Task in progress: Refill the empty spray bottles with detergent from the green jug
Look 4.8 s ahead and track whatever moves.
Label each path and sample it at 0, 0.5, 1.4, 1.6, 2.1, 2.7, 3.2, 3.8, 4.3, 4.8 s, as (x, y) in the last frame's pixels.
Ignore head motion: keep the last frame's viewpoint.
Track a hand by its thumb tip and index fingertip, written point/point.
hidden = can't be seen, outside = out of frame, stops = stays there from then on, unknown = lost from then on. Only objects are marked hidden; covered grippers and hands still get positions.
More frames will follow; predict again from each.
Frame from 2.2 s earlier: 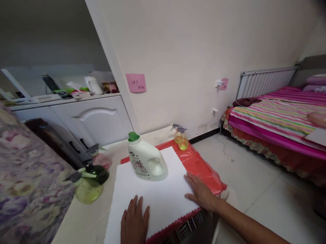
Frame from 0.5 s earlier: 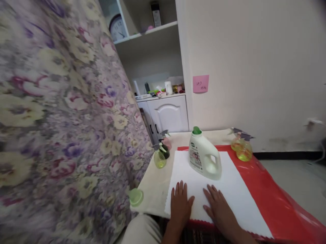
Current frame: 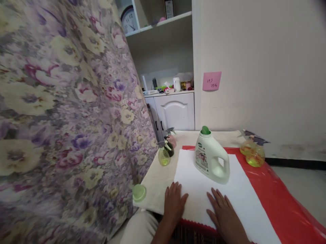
yellow-green spray bottle body: (164, 157) (173, 164) (198, 184) (198, 186) (201, 190) (201, 189) (201, 189) (201, 188) stops
grey and green spray head with tube: (163, 144) (173, 150) (198, 167) (199, 171) (201, 171) (198, 170) (198, 169) (197, 169) (189, 164) (169, 150)
right hand: (209, 211)/(207, 194) (209, 211)/(207, 194) (200, 204)/(205, 177) (196, 195)/(197, 177) (198, 199)/(199, 178) (197, 201)/(200, 175) stops

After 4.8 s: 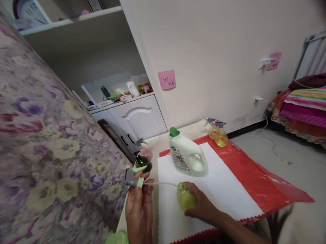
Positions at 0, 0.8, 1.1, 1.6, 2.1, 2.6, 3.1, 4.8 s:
pale green detergent jug: (187, 155) (187, 155) (187, 155) (187, 155) (187, 156) (187, 158) (212, 166) (232, 179)
yellow-green spray bottle body: (186, 197) (187, 200) (186, 199) (185, 199) (185, 200) (183, 200) (182, 203) (182, 203)
grey and green spray head with tube: (134, 180) (157, 176) (165, 180) stops
left hand: (140, 185)/(140, 176) (158, 184)/(158, 177) (163, 188)/(163, 181) (161, 192)/(160, 182) (184, 191)/(183, 179) (185, 193)/(186, 185) (185, 197)/(186, 186) (187, 193)/(185, 185)
right hand: (187, 217)/(184, 184) (189, 218)/(185, 183) (189, 218)/(185, 182) (202, 192)/(199, 174) (192, 157)/(193, 152) (189, 156)/(192, 153) (213, 163)/(213, 155) (226, 189)/(212, 165)

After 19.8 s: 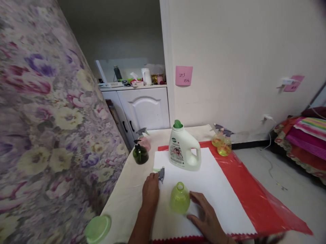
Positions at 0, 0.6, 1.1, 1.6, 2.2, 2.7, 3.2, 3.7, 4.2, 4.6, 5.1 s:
yellow-green spray bottle body: (180, 199) (180, 197) (181, 197) (181, 197) (181, 197) (181, 198) (182, 200) (194, 221) (199, 227) (204, 231) outside
grey and green spray head with tube: (160, 175) (141, 165) (158, 164) (177, 169) (178, 176) (178, 177) (174, 176) (179, 190) (184, 194) (183, 188) (184, 188)
left hand: (155, 181)/(159, 176) (148, 179)/(140, 168) (172, 176)/(162, 165) (185, 180)/(176, 170) (183, 186)/(178, 176) (186, 187)/(180, 178) (184, 188)/(178, 177) (191, 205)/(183, 189) (198, 212)/(187, 193) (194, 208)/(185, 190) (201, 212)/(194, 195)
right hand: (191, 215)/(190, 194) (190, 215)/(191, 194) (192, 216)/(191, 194) (192, 215)/(192, 193) (192, 215)/(191, 194) (184, 216)/(188, 185) (182, 220)/(185, 185) outside/(200, 204) outside/(205, 208) outside/(208, 211) (215, 218)/(198, 240)

